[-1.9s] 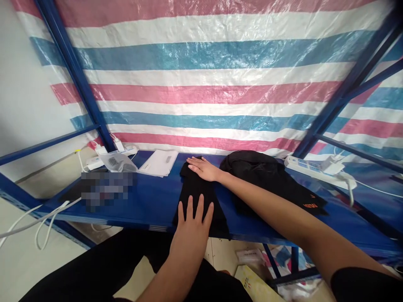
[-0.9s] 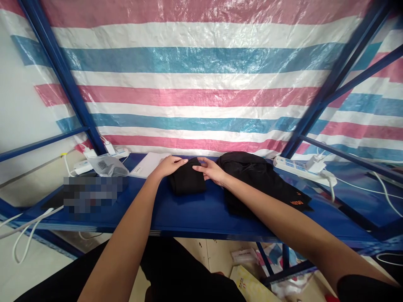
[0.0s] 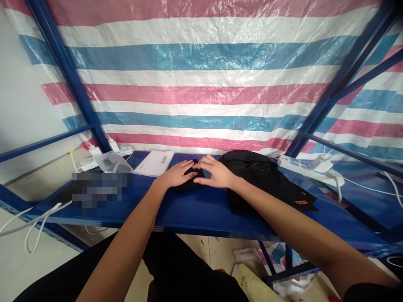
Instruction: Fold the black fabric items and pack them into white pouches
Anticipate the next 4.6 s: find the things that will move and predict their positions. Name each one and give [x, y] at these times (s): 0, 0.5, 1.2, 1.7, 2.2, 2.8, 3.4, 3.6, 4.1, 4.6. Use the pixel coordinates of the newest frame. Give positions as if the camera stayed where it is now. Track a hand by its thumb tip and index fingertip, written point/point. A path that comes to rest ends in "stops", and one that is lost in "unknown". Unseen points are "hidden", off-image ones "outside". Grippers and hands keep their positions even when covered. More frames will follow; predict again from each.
black fabric garment: [191, 176] [195, 167] [189, 166] [191, 167] [195, 166] [193, 164] [197, 165] [197, 164] [195, 169] [196, 169]
left hand: [197, 174]/[197, 164] [181, 150]/[195, 159] [188, 166]/[187, 164] [188, 161]/[184, 154] [194, 177]/[195, 178] [192, 176]/[193, 178] [193, 174]/[196, 169] [192, 171]/[196, 172] [191, 168]/[192, 169] [187, 166]/[191, 165]
right hand: [195, 182]/[192, 168] [206, 159]/[205, 154] [197, 185]/[191, 175] [202, 173]/[194, 173] [204, 169]/[201, 172] [205, 172]/[198, 176] [205, 170]/[197, 166] [205, 171]/[198, 169] [204, 170]/[196, 169] [203, 174]/[199, 168]

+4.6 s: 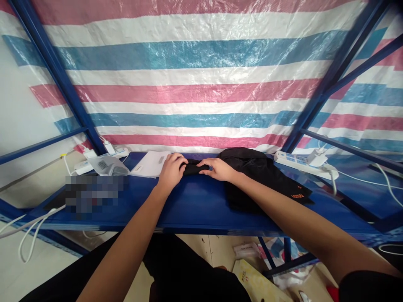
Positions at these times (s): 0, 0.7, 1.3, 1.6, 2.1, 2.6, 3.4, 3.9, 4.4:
black fabric garment: [193, 168] [196, 167] [193, 170] [196, 169] [197, 170] [200, 156] [194, 158] [192, 163] [192, 165]
translucent white pouch: [150, 164] [150, 164] [150, 164] [150, 164] [150, 164] [152, 163] [181, 156] [183, 163] [188, 168]
left hand: [184, 165]/[188, 164] [193, 169]/[194, 165] [188, 160]/[186, 168] [190, 167]/[194, 162] [191, 179]/[194, 165] [169, 160]/[166, 158] [174, 162]/[174, 154] [189, 171]/[192, 151] [191, 174]/[192, 157]
right hand: [200, 173]/[196, 167] [200, 167]/[199, 165] [196, 174]/[191, 167] [199, 174]/[194, 165] [197, 177]/[193, 163] [201, 163]/[201, 153] [200, 162]/[198, 152] [199, 170]/[188, 166] [194, 172]/[191, 161]

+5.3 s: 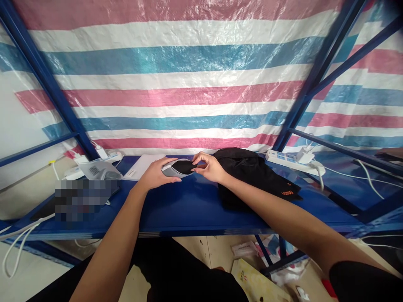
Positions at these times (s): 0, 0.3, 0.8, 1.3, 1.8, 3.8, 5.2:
black fabric garment: [181, 167] [181, 166] [179, 172] [180, 165] [181, 171] [183, 161] [125, 163]
translucent white pouch: [176, 170] [175, 169] [177, 171] [178, 165] [181, 168] [183, 158] [126, 160]
left hand: [180, 180]/[178, 160] [181, 175]/[179, 160] [182, 168]/[183, 166] [178, 159]/[178, 156] [177, 158]/[178, 159] unknown
right hand: [192, 170]/[194, 165] [190, 171]/[193, 167] [188, 185]/[182, 173] [194, 165]/[187, 160] [194, 161]/[190, 163] [194, 153]/[198, 154] [144, 147]/[146, 148]

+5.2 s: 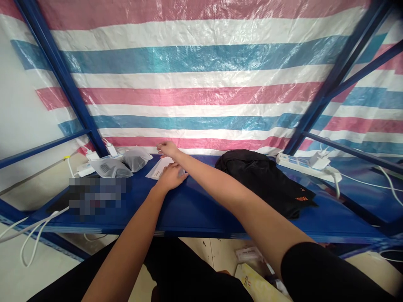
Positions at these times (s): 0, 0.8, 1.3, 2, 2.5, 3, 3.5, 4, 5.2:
black fabric garment: [253, 173] [252, 180] [242, 184] [209, 185] [213, 173] [204, 182] [203, 198] [199, 178] [203, 174]
left hand: [187, 174]/[188, 165] [180, 169]/[180, 167] [178, 163]/[179, 163] [260, 207]/[256, 198] [223, 188]/[232, 183] [205, 185]/[205, 175] [213, 229]/[221, 207] [200, 169]/[197, 160] unknown
right hand: [154, 145]/[156, 147] [231, 162]/[228, 162] [212, 158]/[211, 156] [220, 158]/[225, 158] [216, 151]/[210, 141] [200, 163]/[199, 156] [203, 163]/[198, 161] [211, 153]/[205, 159] [217, 147]/[202, 157]

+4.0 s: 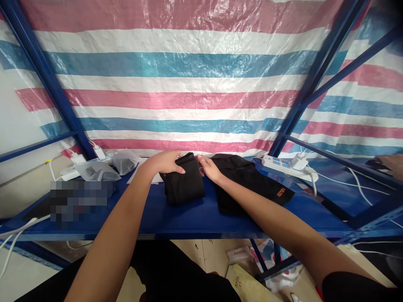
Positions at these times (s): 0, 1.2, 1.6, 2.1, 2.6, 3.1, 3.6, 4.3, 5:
black fabric garment: [184, 180] [189, 176] [185, 176] [188, 175] [190, 173] [193, 171] [190, 170] [190, 177] [191, 184]
right hand: [198, 155]/[193, 161] [204, 149]/[191, 159] [189, 172]/[188, 164] [197, 186]/[190, 178] [199, 171]/[196, 168] [200, 170]/[196, 167] [196, 178]/[188, 166] [196, 167]/[194, 161] [195, 174]/[192, 169]

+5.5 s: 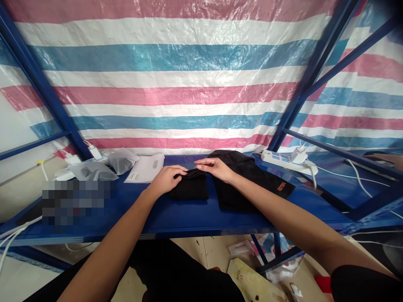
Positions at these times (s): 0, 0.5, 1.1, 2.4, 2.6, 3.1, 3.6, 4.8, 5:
black fabric garment: [190, 183] [189, 181] [190, 179] [189, 173] [190, 173] [190, 168] [195, 162] [192, 158] [196, 161]
translucent white pouch: [145, 168] [145, 168] [145, 168] [145, 168] [145, 168] [145, 168] [147, 166] [171, 151] [178, 154]
left hand: [180, 176]/[189, 176] [181, 172]/[185, 172] [186, 175]/[192, 168] [188, 182]/[183, 171] [187, 182]/[181, 171] [186, 174]/[182, 162] [157, 169]/[156, 169] [176, 167]/[178, 151] [188, 173]/[189, 152]
right hand: [198, 169]/[194, 166] [196, 175]/[191, 171] [195, 173]/[190, 165] [196, 180]/[189, 168] [194, 184]/[188, 167] [196, 173]/[192, 161] [198, 167]/[199, 156] [193, 166]/[194, 155] [195, 166]/[194, 155]

